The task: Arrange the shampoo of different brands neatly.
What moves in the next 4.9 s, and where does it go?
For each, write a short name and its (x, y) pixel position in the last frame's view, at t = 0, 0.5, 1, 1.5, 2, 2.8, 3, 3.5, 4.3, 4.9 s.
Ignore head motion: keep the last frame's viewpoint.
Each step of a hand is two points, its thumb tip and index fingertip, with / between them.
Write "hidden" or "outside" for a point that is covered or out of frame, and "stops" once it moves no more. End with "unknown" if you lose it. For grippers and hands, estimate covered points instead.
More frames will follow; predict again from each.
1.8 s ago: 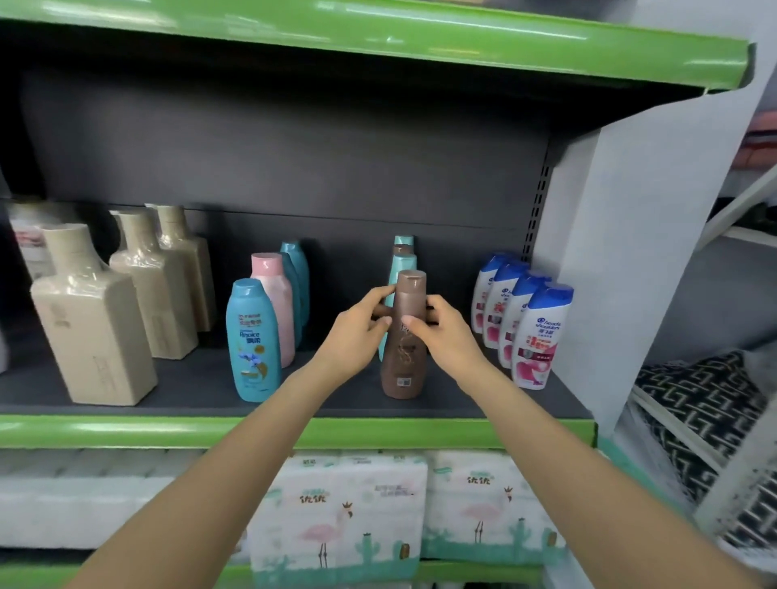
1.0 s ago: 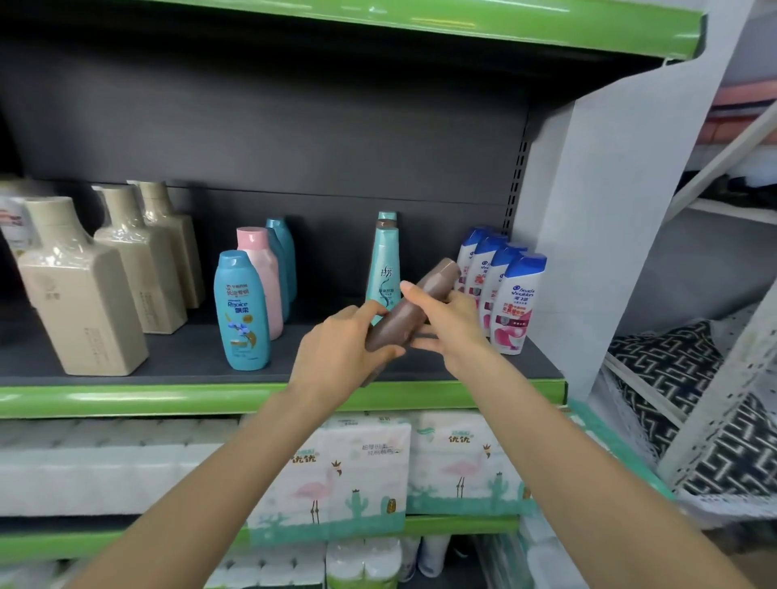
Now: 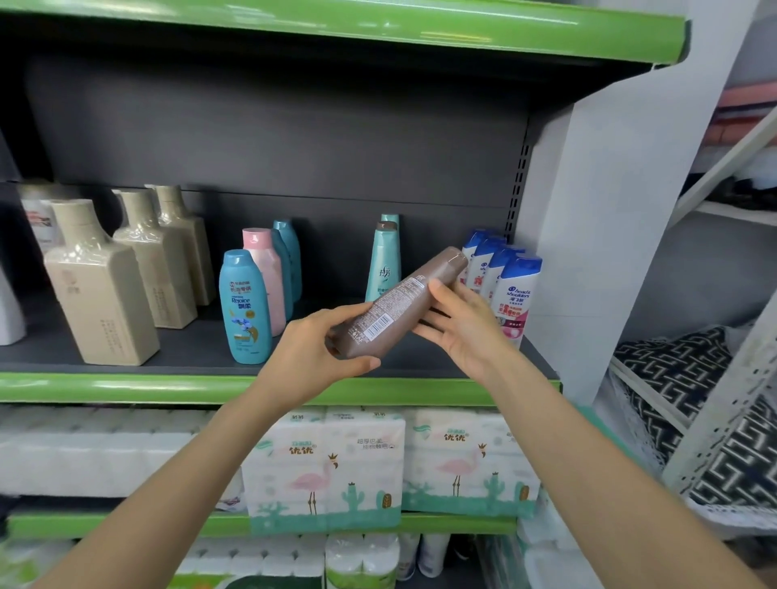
brown shampoo bottle: (396, 306) (383, 302) (374, 288) (371, 301) (368, 296) (372, 295) (373, 296) (379, 276) stops
teal shampoo bottle: (384, 270) (384, 270) (384, 270) (384, 270) (384, 270) (395, 274) (403, 276) (437, 302) (447, 291) (453, 277)
left hand: (378, 361)/(373, 298) (368, 339)/(365, 308) (365, 320)/(368, 295) (366, 282)/(368, 252) (381, 255)/(384, 232) (384, 257)/(387, 240) (384, 256)/(388, 240) (440, 272)/(436, 244) (454, 323)/(455, 278) (423, 318)/(432, 292)
right hand: (428, 280)/(417, 273) (387, 268)/(406, 263) (386, 267)/(393, 258) (376, 284)/(382, 271) (411, 233)/(410, 229) (399, 242)/(397, 231) (408, 238)/(410, 227) (454, 242)/(460, 242) (474, 266)/(462, 262) (490, 253)/(479, 265)

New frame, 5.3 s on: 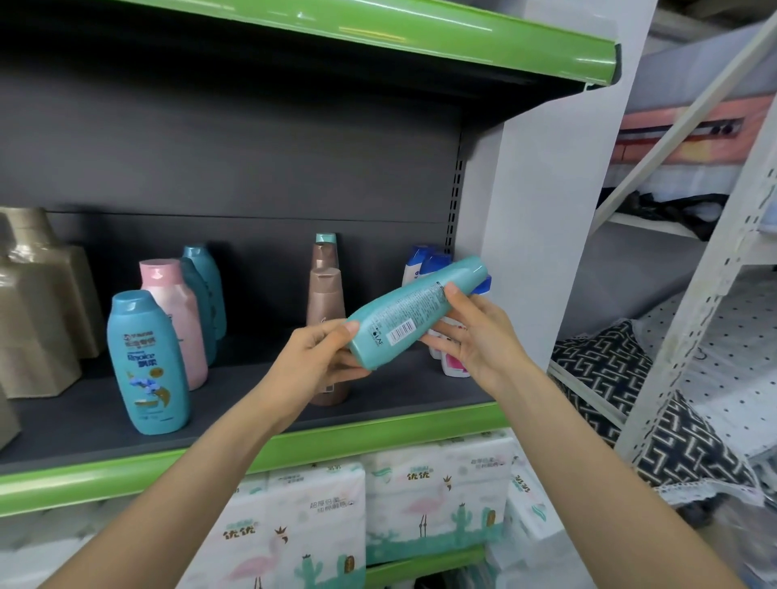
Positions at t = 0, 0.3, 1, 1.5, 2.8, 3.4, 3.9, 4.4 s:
teal shampoo bottle: (414, 315) (408, 309) (414, 305) (392, 298) (328, 255) (321, 265) stops
left hand: (356, 326)/(376, 327) (347, 323)/(370, 323) (411, 369)/(404, 293) (356, 308)/(359, 265) (330, 298)/(333, 268) (330, 290)/(334, 261) (318, 263)/(319, 251) (317, 265)/(317, 254)
right hand: (443, 285)/(432, 290) (435, 282)/(428, 286) (433, 277)/(416, 281) (401, 284)/(398, 271) (331, 264)/(328, 244) (322, 259)/(317, 245) (332, 248)/(329, 237) (329, 254)/(327, 245)

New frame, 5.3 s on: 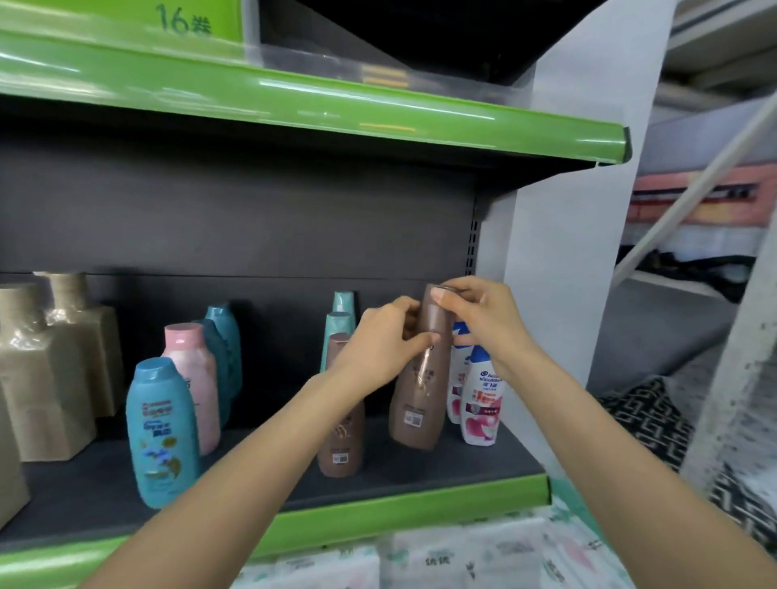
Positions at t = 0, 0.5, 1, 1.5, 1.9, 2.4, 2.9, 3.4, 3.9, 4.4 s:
brown shampoo bottle: (422, 369) (446, 388) (455, 381) (446, 372) (450, 376) (455, 387) (454, 377) (448, 378) (450, 380) (444, 369)
left hand: (439, 331)/(430, 303) (467, 396)/(448, 364) (460, 428)/(443, 384) (444, 415)/(432, 378) (448, 416)/(432, 374) (454, 448)/(441, 375) (446, 431)/(434, 372) (449, 408)/(437, 342) (458, 431)/(440, 347) (449, 388)/(440, 350)
right hand: (433, 289)/(433, 285) (465, 305)/(459, 306) (466, 325)/(459, 328) (445, 347)/(443, 339) (438, 355)/(442, 344) (450, 361)/(461, 368) (455, 369)/(440, 364) (445, 371)/(436, 353) (450, 358)/(443, 352) (441, 333)/(445, 314)

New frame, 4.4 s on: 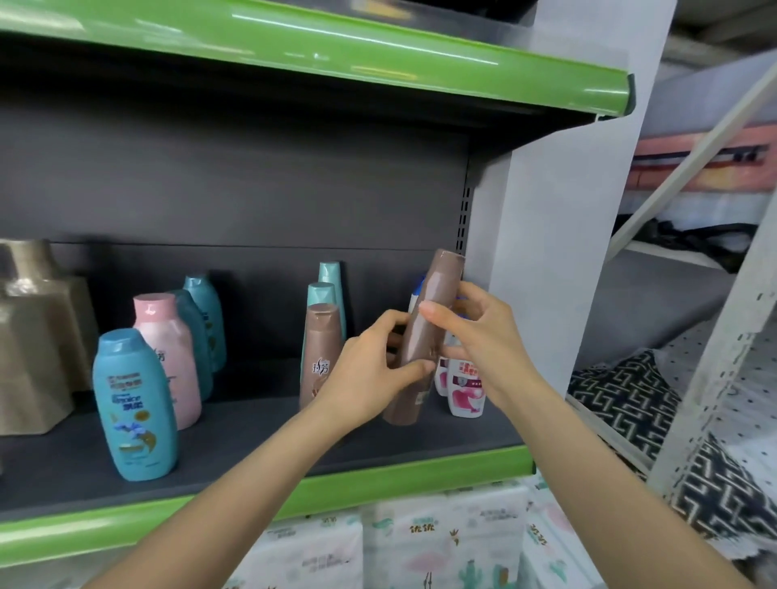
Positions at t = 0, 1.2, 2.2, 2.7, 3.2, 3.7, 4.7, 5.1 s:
brown shampoo bottle: (424, 340) (353, 299) (324, 278) stops
teal shampoo bottle: (333, 282) (333, 282) (333, 282) (332, 276) (351, 309) (393, 320) (447, 415) (448, 422)
left hand: (431, 360)/(423, 321) (310, 296)/(323, 283) (315, 300)/(316, 289) (316, 300)/(317, 290) (315, 301)/(316, 292) (326, 266)/(326, 257) (472, 410)/(457, 394) (462, 412)/(457, 398)
right hand: (424, 303)/(429, 284) (348, 285)/(355, 277) (323, 304)/(323, 290) (333, 268)/(331, 258) (343, 279)/(346, 269) (384, 262)/(388, 250) (481, 395)/(468, 377) (467, 453)/(468, 408)

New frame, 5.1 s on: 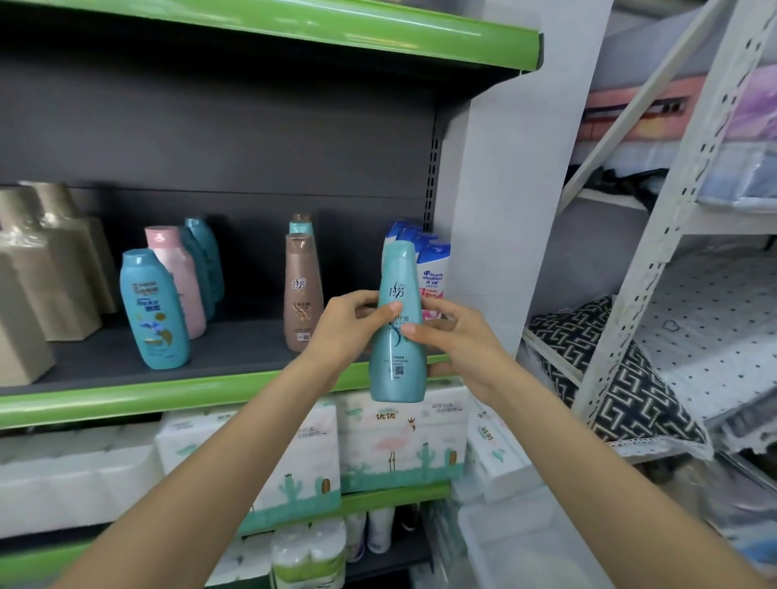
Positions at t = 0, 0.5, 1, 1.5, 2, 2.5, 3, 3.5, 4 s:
brown shampoo bottle: (300, 217) (300, 217) (300, 217) (300, 217) (300, 217) (289, 241) (301, 223) stops
teal shampoo bottle: (398, 323) (391, 308) (380, 301) (359, 281) (357, 260) (344, 236) (325, 227) (316, 215) (301, 212)
left hand: (398, 303)/(398, 297) (405, 363)/(389, 295) (379, 335)/(389, 312) (362, 312)/(372, 282) (306, 235)/(316, 226) (275, 219)/(286, 204) (277, 227)/(298, 212) stops
right hand: (398, 328)/(402, 299) (406, 302)/(399, 295) (378, 282)/(387, 267) (360, 259)/(360, 257) (348, 240)/(355, 229) (335, 225)/(344, 217) (324, 237)/(322, 224) (319, 225)/(320, 212) (308, 213)/(303, 206)

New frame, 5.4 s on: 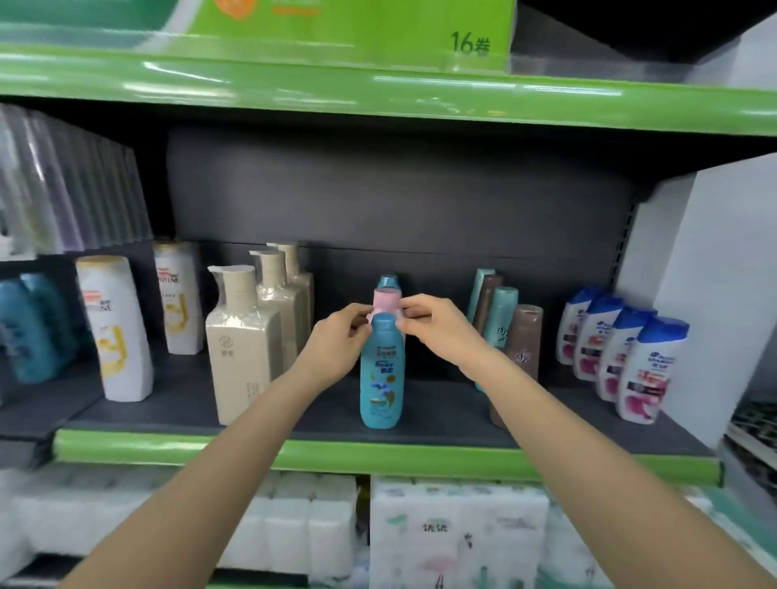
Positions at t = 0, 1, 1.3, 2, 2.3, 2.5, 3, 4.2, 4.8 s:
blue Rejoice shampoo bottle: (382, 370) (359, 371) (361, 357) (368, 336) (358, 346) (356, 340) (377, 351) (384, 371) (382, 376)
left hand: (370, 323)/(376, 306) (361, 371)/(355, 359) (356, 373)/(343, 340) (347, 392)/(335, 339) (334, 400)/(319, 340) (334, 389)/(320, 340) (367, 375)/(370, 359) (379, 359)/(375, 316) (383, 336)/(386, 315)
right hand: (397, 321)/(395, 303) (376, 328)/(374, 329) (344, 341)/(356, 331) (390, 324)/(377, 306) (389, 337)/(377, 323) (392, 330)/(377, 313) (376, 327)/(378, 318) (386, 353)/(391, 341) (403, 305)/(407, 294)

